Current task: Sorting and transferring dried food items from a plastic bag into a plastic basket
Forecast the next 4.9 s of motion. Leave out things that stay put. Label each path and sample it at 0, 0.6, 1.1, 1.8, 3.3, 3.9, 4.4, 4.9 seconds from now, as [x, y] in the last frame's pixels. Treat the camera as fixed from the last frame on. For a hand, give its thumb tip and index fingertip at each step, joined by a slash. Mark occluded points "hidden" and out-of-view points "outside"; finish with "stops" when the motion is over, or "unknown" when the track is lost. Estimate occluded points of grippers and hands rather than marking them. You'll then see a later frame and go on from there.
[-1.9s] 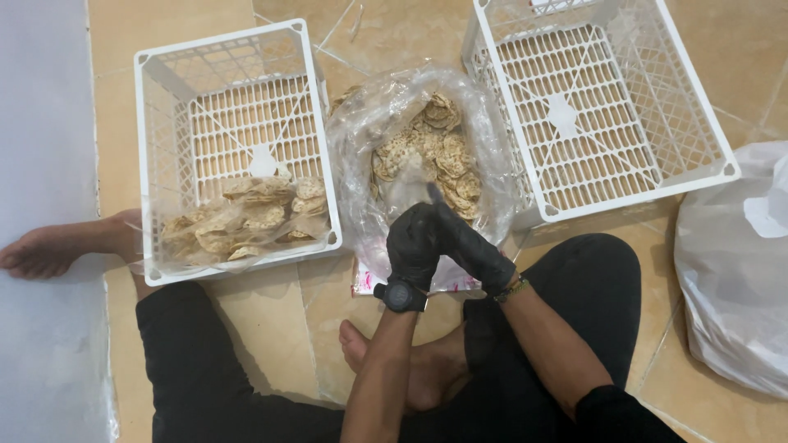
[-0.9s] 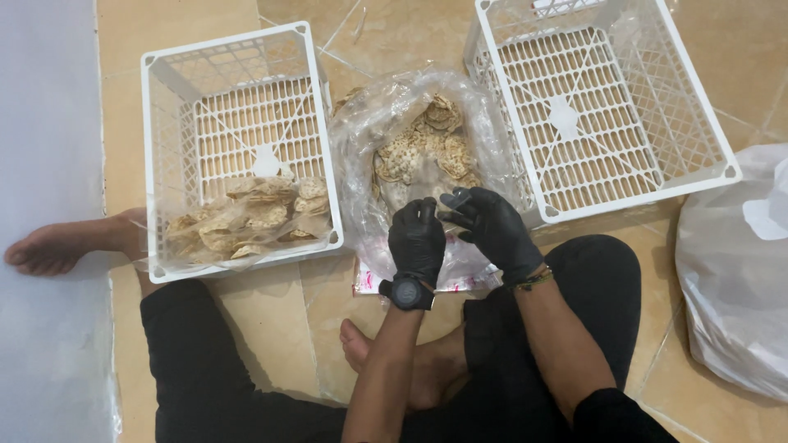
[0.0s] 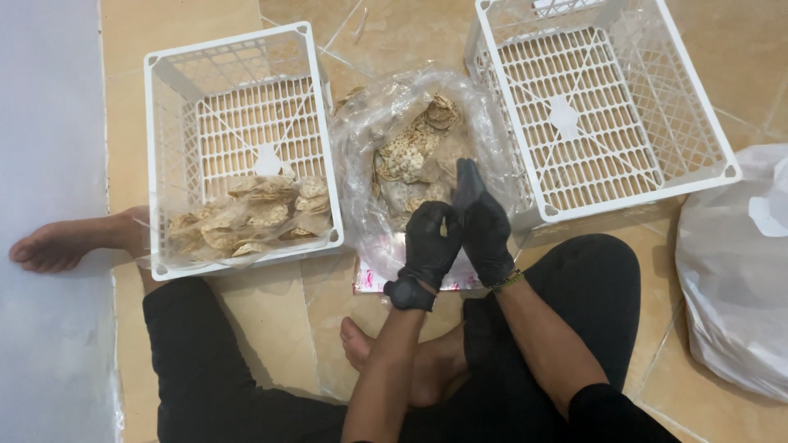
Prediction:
small clear plastic bag: [448, 178] [424, 182] [416, 181] [406, 187] [398, 228] stops
left hand: [454, 215]/[453, 215] [413, 169]/[437, 178] [417, 178]/[444, 189] [424, 195]/[427, 201] [394, 207]/[390, 204] [401, 220]/[397, 214] [394, 209]/[389, 202] [394, 207]/[395, 204]
right hand: [467, 182]/[454, 176] [401, 238]/[415, 204] [398, 235]/[422, 207] [393, 256]/[404, 209] [411, 176]/[425, 173] [392, 165]/[392, 132] [394, 186]/[404, 169] [380, 141]/[413, 127]

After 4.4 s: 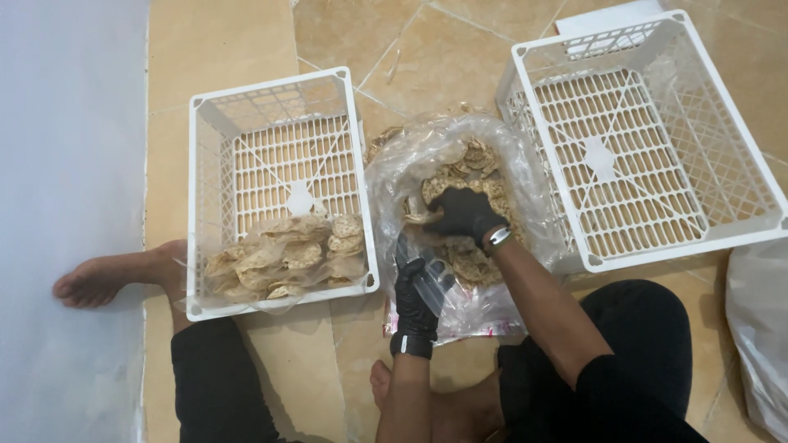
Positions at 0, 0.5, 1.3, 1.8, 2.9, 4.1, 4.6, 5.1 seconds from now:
small clear plastic bag: [425, 276] [427, 278] [427, 279] [437, 280] [435, 232] [447, 254] [436, 234] [428, 236]
stack of round tempeh chips: hidden hidden hidden hidden [492, 272] [460, 264] [419, 240] [413, 242]
left hand: [424, 255]/[418, 247] [425, 254]/[425, 250] [420, 255]/[424, 247] [424, 263]/[438, 250] [409, 230]/[415, 216] [393, 241]/[424, 218] [375, 229]/[396, 222] [378, 232]/[400, 220]
right hand: [420, 228]/[429, 209] [407, 182]/[438, 168] [462, 274]/[447, 223] [439, 222]/[430, 210] [491, 266]/[489, 239] [457, 287]/[462, 284] [474, 243]/[470, 236] [457, 260]/[453, 242]

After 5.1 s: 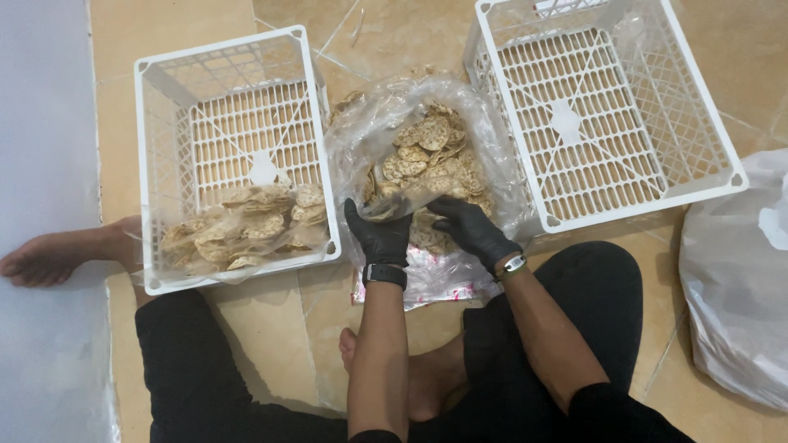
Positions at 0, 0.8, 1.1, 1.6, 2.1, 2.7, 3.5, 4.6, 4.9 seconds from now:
stack of round tempeh chips: hidden [448, 188] [427, 205] [417, 209] [455, 195] [445, 191] [429, 203] [399, 203] [396, 200]
left hand: [349, 197]/[372, 185] [350, 195]/[377, 191] [363, 197]/[383, 190] [370, 193]/[384, 197] [359, 190]/[385, 183] [362, 195]/[383, 191] [369, 197]/[388, 200] [373, 190]/[393, 192] [370, 193]/[390, 189]
right hand: [429, 223]/[425, 206] [468, 187]/[472, 183] [436, 207]/[438, 208] [419, 244]/[420, 222] [462, 181]/[465, 173] [464, 181]/[462, 171] [440, 202]/[442, 203] [420, 216]/[419, 205] [412, 229]/[413, 216]

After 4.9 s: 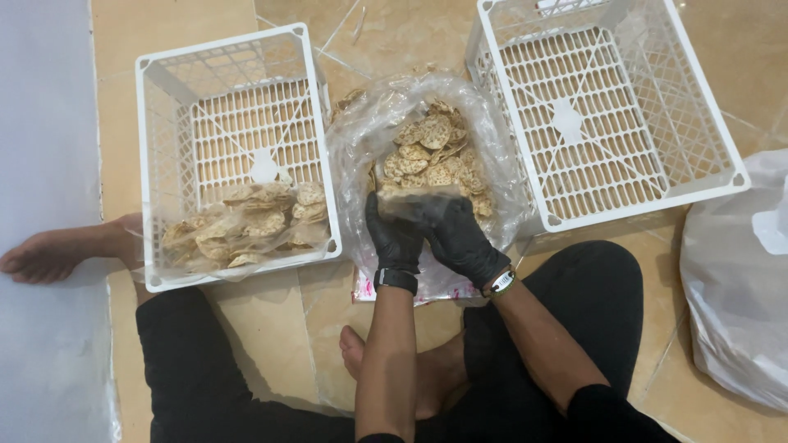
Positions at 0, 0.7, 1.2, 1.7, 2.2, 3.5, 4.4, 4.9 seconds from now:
small clear plastic bag: [416, 203] [416, 205] [419, 205] [421, 207] [423, 209] [396, 197] stops
stack of round tempeh chips: [399, 197] [396, 202] [400, 200] [403, 205] [406, 202] [379, 201] stops
left hand: [373, 190]/[393, 185] [365, 188]/[389, 181] [377, 184]/[396, 178] [381, 186]/[400, 182] [391, 189]/[403, 191] [353, 186]/[372, 178] stops
right hand: [414, 226]/[416, 213] [415, 217]/[421, 211] [420, 215]/[419, 211] [426, 217]/[434, 212] [417, 235]/[421, 212] [438, 215]/[438, 205] [436, 209]/[435, 190] [435, 211]/[433, 197]

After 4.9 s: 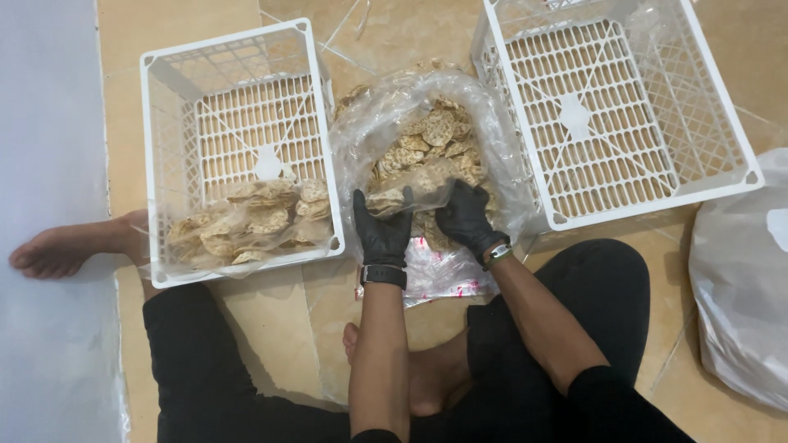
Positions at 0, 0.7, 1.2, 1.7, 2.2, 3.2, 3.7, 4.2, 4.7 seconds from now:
small clear plastic bag: [401, 196] [400, 195] [405, 193] [418, 198] [427, 208] [400, 193] [396, 195] [390, 198] [389, 197]
stack of round tempeh chips: hidden [466, 182] [470, 177] [425, 202] [411, 206] [385, 198] [380, 198] stops
left hand: [355, 185]/[377, 179] [354, 191]/[378, 183] [362, 187]/[382, 182] [379, 182]/[397, 178] [395, 186]/[411, 186] [360, 184]/[377, 179] [355, 188]/[375, 185] [350, 187]/[371, 178] [350, 190]/[372, 176]
right hand: [439, 208]/[437, 194] [485, 169]/[491, 157] [490, 168]/[499, 158] [438, 199]/[439, 196] [424, 212]/[426, 207] [506, 162]/[513, 164] [433, 231]/[437, 219] [434, 214]/[433, 194] [448, 200]/[449, 170]

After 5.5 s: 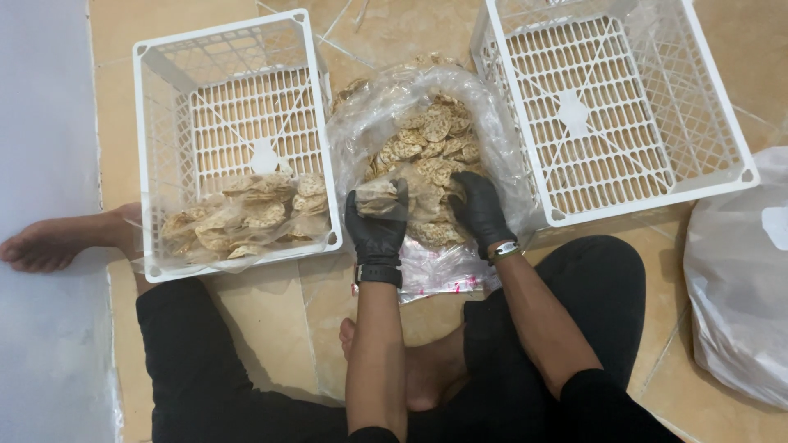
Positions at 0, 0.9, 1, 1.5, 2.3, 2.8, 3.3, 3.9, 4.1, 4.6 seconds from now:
stack of round tempeh chips: [451, 187] [455, 168] [465, 160] [395, 194] stops
left hand: [350, 186]/[374, 173] [354, 179]/[375, 174] [355, 180]/[376, 175] [370, 179]/[388, 176] stops
right hand: [448, 195]/[450, 173] [462, 168]/[464, 168] [483, 164]/[494, 158] [428, 223]/[432, 222] [432, 222]/[429, 198] [464, 221]/[448, 195] [456, 190]/[458, 176] [443, 246]/[438, 211] [454, 220]/[448, 199] [422, 243]/[416, 221]

